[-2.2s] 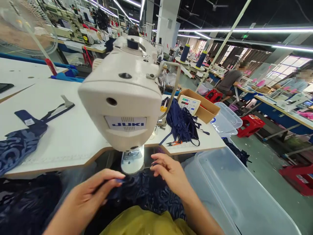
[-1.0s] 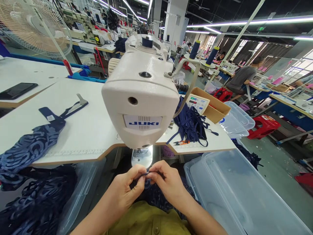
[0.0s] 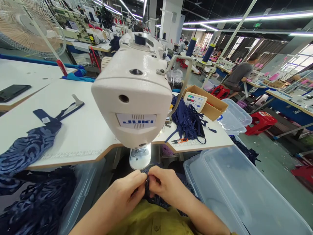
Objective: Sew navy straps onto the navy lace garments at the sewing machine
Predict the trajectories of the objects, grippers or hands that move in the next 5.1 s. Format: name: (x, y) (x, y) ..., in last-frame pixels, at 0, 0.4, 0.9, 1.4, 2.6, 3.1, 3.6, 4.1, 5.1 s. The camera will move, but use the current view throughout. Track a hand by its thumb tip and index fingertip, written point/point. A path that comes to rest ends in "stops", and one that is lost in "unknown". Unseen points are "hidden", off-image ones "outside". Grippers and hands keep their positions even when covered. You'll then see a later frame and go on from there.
navy lace garment: (154, 197) (157, 196) (151, 188) (148, 193) (154, 190) (154, 186) (152, 185) (155, 190) (154, 186)
navy strap with slider: (148, 180) (151, 178) (154, 168) (164, 179) (153, 148) (150, 149) (150, 150) (151, 150) hidden
left hand: (143, 184)/(141, 194) (141, 187)/(142, 191) (141, 178)/(133, 184) (142, 182)/(141, 186) (138, 179)/(147, 167) (142, 170)/(147, 159) (144, 168)/(147, 156) (133, 176)/(149, 167) (143, 167)/(146, 155)
right hand: (152, 179)/(152, 185) (151, 171)/(149, 170) (156, 172)/(153, 171) (151, 179)/(150, 181) (146, 156)/(148, 153) (150, 146)/(151, 148) unknown

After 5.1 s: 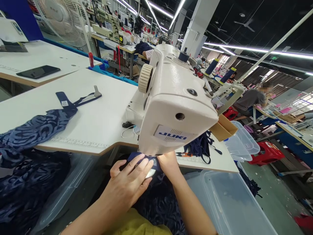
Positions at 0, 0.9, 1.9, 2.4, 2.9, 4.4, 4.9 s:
navy lace garment: (157, 200) (154, 207) (150, 204) (154, 202) (158, 200) (147, 176) (163, 190)
navy strap with slider: hidden (165, 176) (157, 160) (157, 158) hidden hidden hidden
left hand: (149, 176)/(155, 164) (146, 178)/(149, 178) (141, 181)/(139, 171) (140, 184)/(152, 174) (147, 175)/(154, 163) unknown
right hand: (155, 149)/(152, 151) (155, 183)/(154, 182) (152, 171)/(155, 177) (156, 159)/(157, 159) (156, 149)/(152, 151) (147, 164)/(148, 159) (162, 167)/(161, 171)

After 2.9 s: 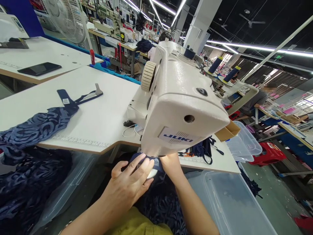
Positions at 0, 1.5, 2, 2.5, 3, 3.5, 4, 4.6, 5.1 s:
navy lace garment: (159, 201) (149, 175) (164, 189) (159, 194) (154, 199) (148, 200) (149, 206) (161, 196) (160, 197)
right hand: (158, 149)/(154, 151) (148, 163)/(150, 159) (163, 167)/(163, 171) (166, 163)/(164, 178) (153, 173)/(153, 179) (157, 173)/(153, 179) (149, 181)/(147, 181) (160, 155)/(160, 154) (161, 152)/(160, 152)

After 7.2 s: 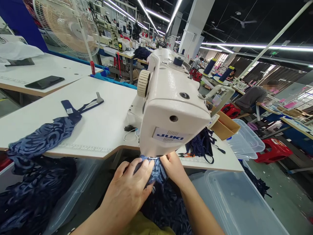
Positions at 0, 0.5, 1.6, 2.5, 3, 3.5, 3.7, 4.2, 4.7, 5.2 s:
navy lace garment: (161, 196) (160, 194) (161, 190) (168, 191) (166, 195) (164, 198) (160, 195) (158, 199) (155, 200) (155, 199)
navy strap with slider: hidden hidden hidden hidden hidden hidden (217, 147) (174, 150) (166, 154) (167, 154)
left hand: (153, 177)/(153, 164) (147, 183)/(156, 168) (145, 179)/(154, 166) unknown
right hand: (161, 155)/(160, 155) (161, 156)/(161, 155) (159, 154)/(158, 152) (176, 177)/(176, 175) (195, 131)/(195, 136) (205, 136)/(200, 139) (202, 140)/(196, 142) (162, 160)/(162, 156) (156, 162)/(158, 157) (159, 160)/(159, 157)

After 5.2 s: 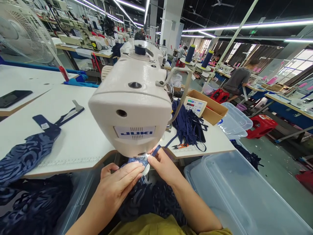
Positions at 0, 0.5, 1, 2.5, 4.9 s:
navy lace garment: (148, 197) (148, 196) (149, 195) (153, 193) (149, 180)
left hand: (136, 180)/(144, 168) (135, 178)/(145, 167) (136, 177)/(146, 167) (144, 171)/(145, 160) unknown
right hand: (148, 158)/(148, 155) (149, 158)/(148, 154) (150, 152)/(148, 148) (144, 146)/(142, 146) (152, 156)/(151, 163)

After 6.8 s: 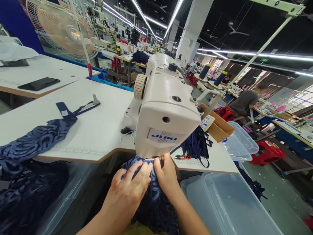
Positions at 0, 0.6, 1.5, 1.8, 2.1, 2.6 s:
navy lace garment: (154, 196) (158, 192) (164, 191) (158, 200) stops
left hand: (149, 177)/(155, 166) (149, 176)/(153, 165) (155, 192)/(152, 170) (132, 182)/(148, 170) (136, 181)/(152, 172) (133, 180)/(150, 169)
right hand: (157, 159)/(157, 158) (168, 165)/(167, 168) (186, 168)/(189, 176) (159, 166)/(161, 161) (160, 164)/(154, 157) (156, 160)/(150, 164)

